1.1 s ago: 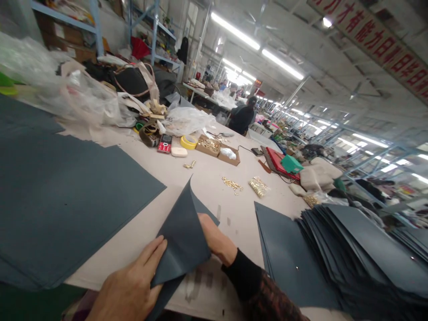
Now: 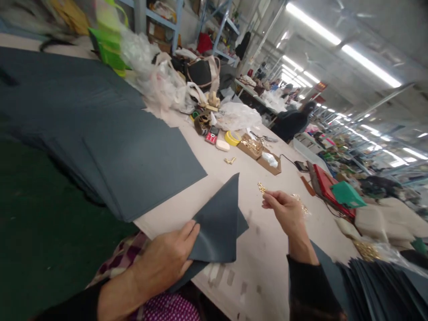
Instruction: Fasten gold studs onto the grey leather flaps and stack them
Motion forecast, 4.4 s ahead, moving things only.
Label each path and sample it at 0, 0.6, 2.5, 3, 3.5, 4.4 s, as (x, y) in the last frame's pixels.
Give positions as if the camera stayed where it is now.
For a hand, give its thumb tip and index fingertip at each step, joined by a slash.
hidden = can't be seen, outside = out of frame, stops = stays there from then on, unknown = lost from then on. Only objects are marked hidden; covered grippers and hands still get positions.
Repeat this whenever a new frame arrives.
grey leather flap: (215, 227) (220, 227) (323, 290) stops
gold stud: hidden (205, 230) (328, 306) stops
left hand: (183, 254)/(199, 227) (188, 257)/(194, 247) (209, 255)/(211, 261) (186, 253)/(205, 248) (172, 247)/(187, 242) (151, 234)/(164, 228)
right hand: (262, 196)/(259, 197) (196, 225)/(193, 229) unknown

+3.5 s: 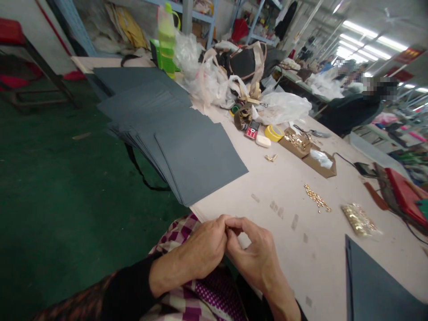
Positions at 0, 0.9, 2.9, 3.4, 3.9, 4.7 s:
grey leather flap: (201, 161) (201, 161) (221, 207) (268, 227) stops
left hand: (226, 234)/(238, 232) (207, 218)/(216, 216) (206, 213)/(211, 212) (225, 238)/(246, 223) unknown
right hand: (233, 234)/(223, 227) (210, 211)/(203, 210) (218, 203)/(222, 205) (304, 211)/(299, 207) (324, 211)/(319, 210) (272, 216)/(270, 216)

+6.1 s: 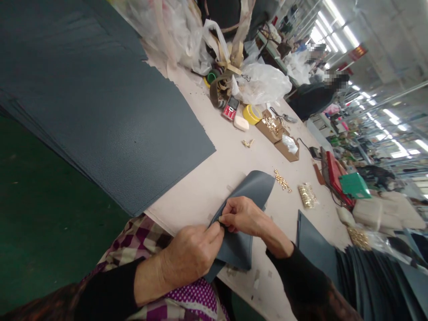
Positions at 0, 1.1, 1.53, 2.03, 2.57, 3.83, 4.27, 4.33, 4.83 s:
grey leather flap: (239, 223) (303, 258) (328, 272) stops
grey leather flap: (137, 143) (137, 143) (137, 143) (137, 143) (157, 186) (226, 218) (238, 224) (238, 224) (241, 227)
gold stud: (221, 224) (296, 262) (326, 277) stops
handful of gold studs: hidden (229, 259) (225, 256) (171, 259) (88, 264) hidden hidden hidden hidden
left hand: (213, 245)/(224, 233) (235, 265)/(240, 254) (228, 262)/(234, 224) (163, 245)/(178, 222) (124, 246)/(136, 237) (195, 234)/(217, 213) (195, 236)/(226, 222) unknown

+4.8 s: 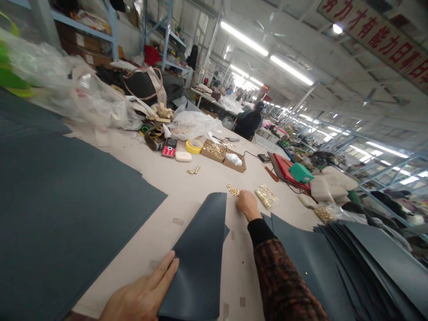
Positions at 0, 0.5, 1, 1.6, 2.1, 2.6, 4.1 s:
grey leather flap: (199, 259) (199, 261) (198, 264) (197, 262) (196, 258) (277, 258) (298, 252)
gold stud: hidden (173, 260) (171, 263) (171, 260) (177, 260) (283, 262) hidden
left hand: (136, 303)/(178, 262) (147, 300)/(176, 268) (157, 293)/(174, 275) (153, 291)/(174, 271) (149, 294)/(176, 269) (195, 306)/(201, 277) (105, 308)/(119, 255)
right hand: (241, 198)/(239, 197) (198, 235)/(199, 236) (179, 259)/(172, 267) (176, 260)/(175, 262) (207, 244)/(219, 219) (326, 264)/(314, 242) (116, 297)/(100, 302)

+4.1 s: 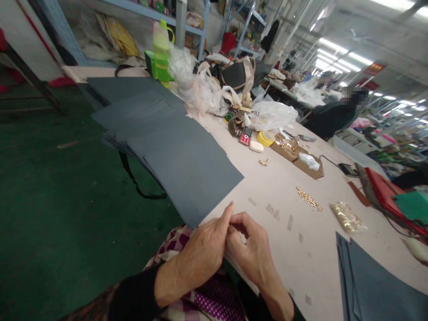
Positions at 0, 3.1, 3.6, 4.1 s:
grey leather flap: (195, 177) hidden hidden (253, 223)
right hand: (232, 230)/(223, 227) (316, 206)/(320, 208) (316, 208)/(321, 208) (318, 215)/(311, 214)

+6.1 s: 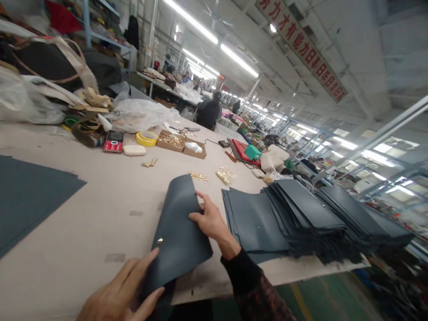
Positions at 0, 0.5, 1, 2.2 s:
grey leather flap: (177, 232) (190, 216) stops
grey leather flap: (30, 196) (30, 196) (30, 196) outside
gold stud: (160, 240) (254, 229) hidden hidden
handful of gold studs: hidden (131, 274) (61, 314) hidden
left hand: (154, 282)/(158, 251) (137, 275)/(141, 236) (69, 313)/(77, 250) outside
right hand: (193, 213)/(197, 190) (246, 207)/(246, 203) (69, 300)/(57, 318) outside

